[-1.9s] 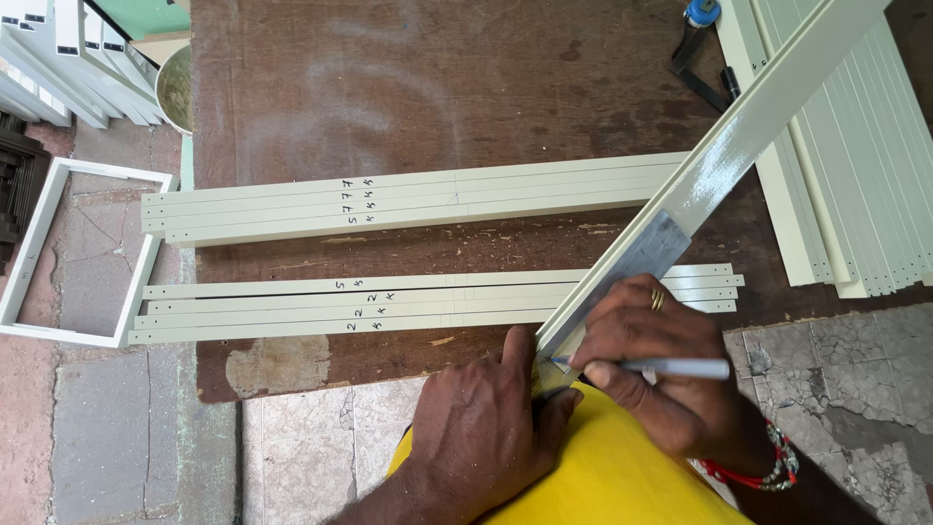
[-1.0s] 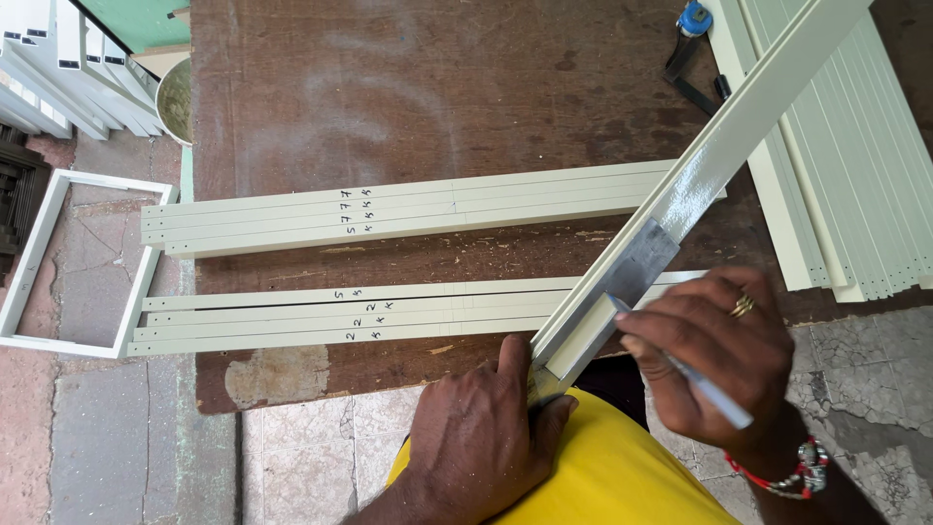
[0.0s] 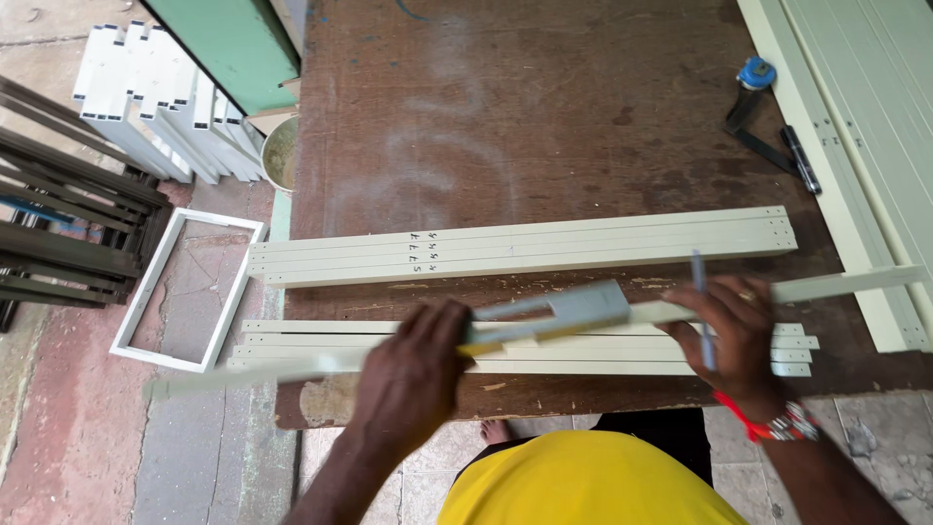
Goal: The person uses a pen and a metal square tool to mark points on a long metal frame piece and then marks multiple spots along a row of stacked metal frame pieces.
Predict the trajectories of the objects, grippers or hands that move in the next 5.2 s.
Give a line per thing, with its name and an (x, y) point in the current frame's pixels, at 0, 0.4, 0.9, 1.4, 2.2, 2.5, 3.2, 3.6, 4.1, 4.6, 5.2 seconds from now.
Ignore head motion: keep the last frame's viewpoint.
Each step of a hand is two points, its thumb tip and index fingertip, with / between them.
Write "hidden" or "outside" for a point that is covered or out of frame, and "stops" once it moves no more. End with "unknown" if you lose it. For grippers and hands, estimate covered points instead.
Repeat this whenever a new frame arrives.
blue ballpoint pen: (704, 311) (620, 301) (619, 335) (709, 350) (681, 289) (703, 289) (704, 293) (702, 293) (669, 315) (782, 355) (689, 428)
slotted metal angle template: (525, 318) (325, 258) (579, 265) (664, 308) (587, 299) (601, 298) (602, 301) (600, 300) (587, 337) (619, 337) (624, 342)
cream metal bar marked 5: (532, 330) (509, 302) (501, 300) stops
cream metal bar marked 5: (518, 261) (518, 261) (518, 261) (531, 253) (642, 290) (664, 288) (669, 287) (665, 287) (645, 327) (658, 324) (646, 322)
left hand: (469, 351)/(465, 324) (380, 337)/(365, 304) (592, 362)/(557, 291) (413, 273)/(408, 252) (446, 313)/(442, 302) (443, 315)/(436, 298) (438, 322)/(430, 301) (436, 323)/(426, 300) (579, 384)/(593, 318) (602, 398)/(597, 335) (601, 410)/(597, 341)
right hand: (662, 321)/(671, 300) (597, 308)/(602, 295) (566, 353)/(569, 324) (672, 350)/(679, 309) (654, 301)/(647, 261) (675, 308)/(667, 262) (675, 311)/(667, 268) (674, 309)/(663, 268) (660, 313)/(626, 293) (774, 361)/(714, 334) (637, 375)/(654, 385)

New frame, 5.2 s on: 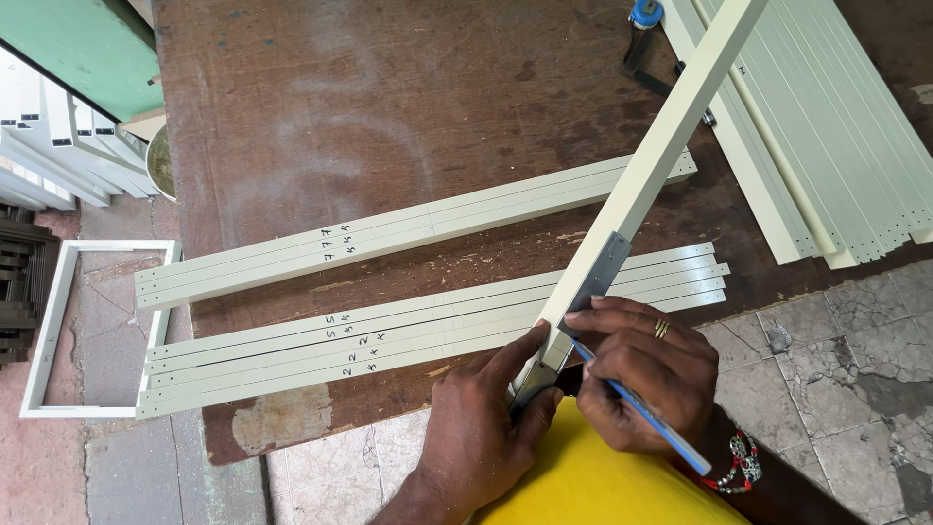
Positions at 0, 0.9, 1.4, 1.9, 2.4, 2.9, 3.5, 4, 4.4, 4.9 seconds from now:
blue ballpoint pen: (639, 405) (634, 399) (643, 397) (634, 392) (646, 370) (630, 374) (667, 335) (650, 349) (667, 339) (661, 342)
slotted metal angle template: (569, 324) (571, 332) (565, 328) (562, 326) (545, 316) (549, 319) (549, 322) (552, 326) stops
left hand: (554, 398)/(541, 327) (555, 406)/(545, 327) (552, 403)/(539, 331) (548, 397)/(533, 333) (518, 344)/(548, 320) (524, 347)/(546, 328) (529, 354)/(547, 326) stops
right hand: (583, 359)/(599, 367) (594, 393)/(591, 386) (605, 392)/(604, 394) (590, 385)/(590, 383) (612, 375)/(596, 362) (597, 384)/(587, 378) (617, 362)/(606, 351) (604, 321)/(608, 321) (616, 322)/(615, 317) (612, 326)/(608, 319)

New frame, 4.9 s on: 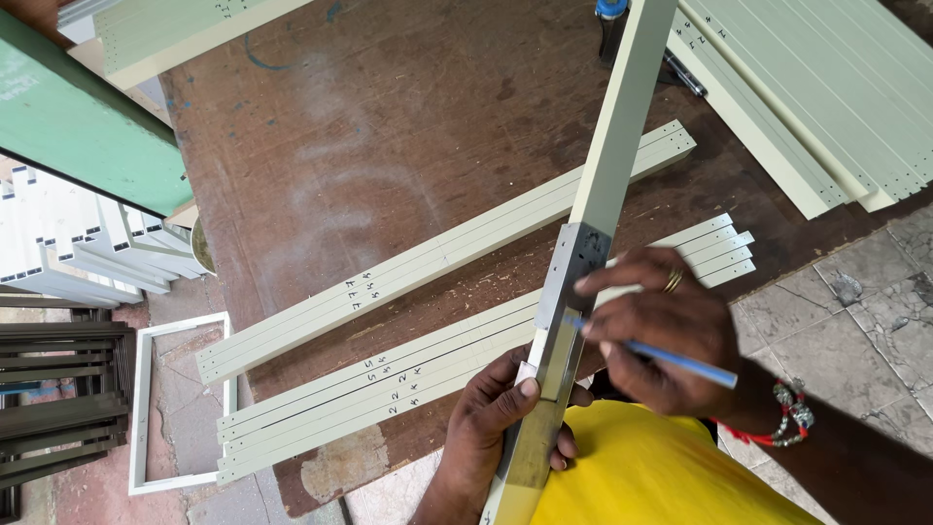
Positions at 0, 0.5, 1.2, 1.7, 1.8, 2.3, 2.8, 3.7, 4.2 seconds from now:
blue ballpoint pen: (653, 351) (643, 395) (643, 380) (675, 242) (663, 246) (649, 257) (579, 263) (657, 288) (701, 276)
slotted metal angle template: (554, 350) (555, 347) (547, 345) (544, 336) (546, 347) (506, 357) (174, 399) (594, 259) (652, 232)
cream metal bar marked 5: (554, 353) (554, 353) (539, 350) (527, 360) (522, 374) (475, 394) (469, 314) (440, 326) (440, 326)
cream metal bar marked 7: (448, 260) (448, 260) (448, 260) (448, 260) (448, 260) (448, 260) (448, 260) (448, 260) (471, 258)
left hand: (530, 382)/(554, 357) (531, 378)/(556, 358) (526, 372)/(550, 347) (535, 417)/(537, 351) (514, 427)/(519, 359) (459, 413)/(465, 362) (235, 448)/(213, 424) (484, 303)/(476, 279) (366, 324)/(357, 307)
right hand: (601, 342)/(597, 335) (593, 384)/(581, 377) (609, 405)/(588, 395) (631, 267)/(620, 236) (629, 269)/(612, 240) (621, 288)/(623, 265) (558, 286)/(559, 270) (613, 302)/(596, 259) (659, 288)/(654, 244)

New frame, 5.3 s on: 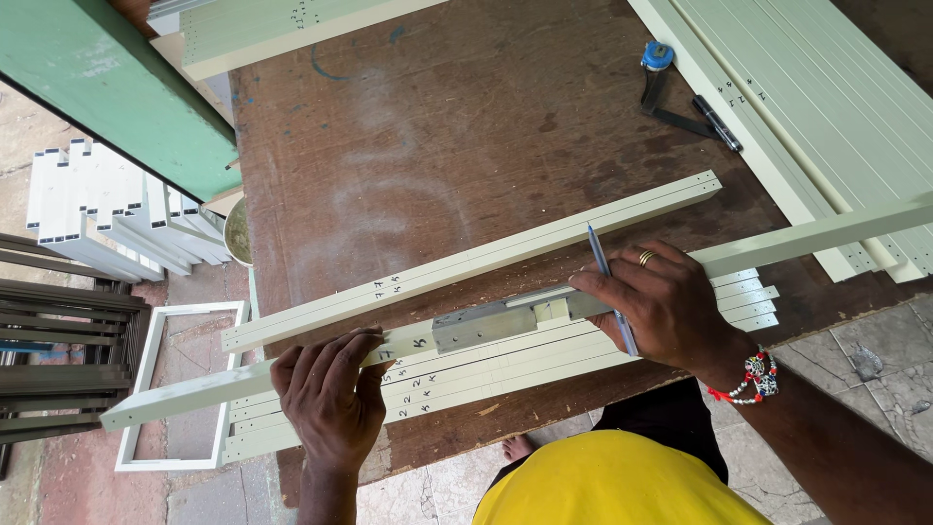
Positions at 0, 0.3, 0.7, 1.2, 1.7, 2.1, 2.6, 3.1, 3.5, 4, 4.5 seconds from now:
blue ballpoint pen: (611, 289) (612, 287) (618, 298) (616, 308) (687, 365) (651, 393) (666, 394) (661, 410) (659, 403) (667, 404) (667, 387)
slotted metal angle template: (522, 314) (519, 313) (530, 329) (555, 363) (571, 354) (569, 351) (571, 354) stops
cream metal bar marked 7: (532, 312) (532, 310) (534, 326) (550, 357) (560, 350) stops
left hand: (386, 347)/(376, 335) (380, 347)/(372, 335) (423, 378)/(409, 342) (536, 402)/(539, 392) (545, 399)/(549, 394) (541, 398)/(537, 395) (542, 399)/(544, 396) (545, 400)/(554, 393) (548, 402)/(559, 392) (548, 401)/(552, 394) (552, 402)/(564, 392)
right hand: (594, 316)/(576, 277) (596, 315)/(577, 275) (604, 301)/(579, 282) (589, 323)/(565, 309) (646, 351)/(627, 337) (608, 361)/(605, 359) (620, 363)/(617, 363) (619, 372)/(619, 373) (609, 366)/(613, 365) (609, 366)/(610, 366) (621, 384)/(610, 378)

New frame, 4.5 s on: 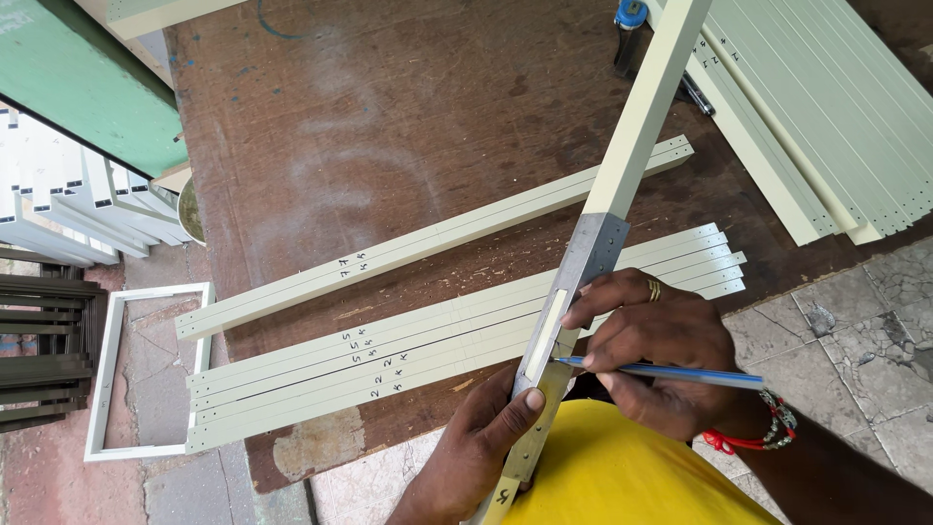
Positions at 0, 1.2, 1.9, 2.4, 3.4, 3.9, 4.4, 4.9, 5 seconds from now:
blue ballpoint pen: (659, 372) (658, 376) (605, 385) (613, 382) (625, 358) (624, 356) (603, 404) (618, 379) (673, 330)
left hand: (536, 389)/(545, 374) (536, 392)/(541, 377) (555, 413)/(499, 407) (555, 410)/(506, 408) (554, 418)/(503, 414) (553, 419)/(501, 408) (553, 418)/(500, 409) (554, 419)/(503, 403) (543, 414)/(494, 401)
right hand: (611, 370)/(600, 365) (608, 377)/(603, 377) (587, 410)/(563, 400) (585, 361)/(577, 359) (587, 336)/(580, 334) (583, 337)/(576, 335) (562, 396)/(552, 393) (589, 407)/(576, 407) (589, 354)/(573, 355)

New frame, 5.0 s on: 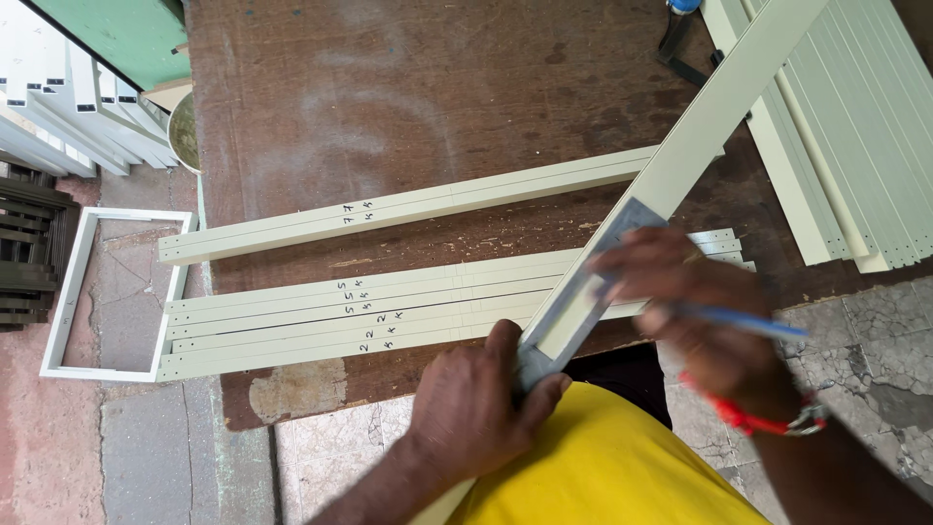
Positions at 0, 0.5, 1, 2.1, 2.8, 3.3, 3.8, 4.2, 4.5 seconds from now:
blue ballpoint pen: (726, 318) (690, 258) (607, 244) (645, 303) (693, 296) (768, 269) (648, 242) (668, 247) (676, 251)
slotted metal angle template: (583, 306) (516, 298) (263, 262) (573, 293) (626, 258) (716, 190) (549, 240) (560, 244) (565, 247)
cream metal bar marked 7: (573, 321) (517, 306) (489, 254) (504, 242) stops
cream metal bar marked 7: (452, 200) (452, 200) (452, 200) (452, 200) (488, 192) (492, 200) (583, 232) (599, 235) (609, 239)
left hand: (557, 385)/(507, 366) (465, 363)/(459, 339) (324, 325)/(289, 289) (550, 349)/(532, 330) (365, 230)/(360, 206) (375, 219)/(372, 207) (375, 254)/(379, 245) (381, 263)/(383, 254) (396, 269)/(393, 256)
right hand: (629, 330)/(610, 329) (654, 257)/(654, 243) (579, 251)/(585, 234) (602, 302)/(599, 283) (649, 292)/(641, 282) (721, 242)/(729, 215) (614, 246)/(613, 209) (645, 244)/(632, 212) (663, 247)/(642, 211)

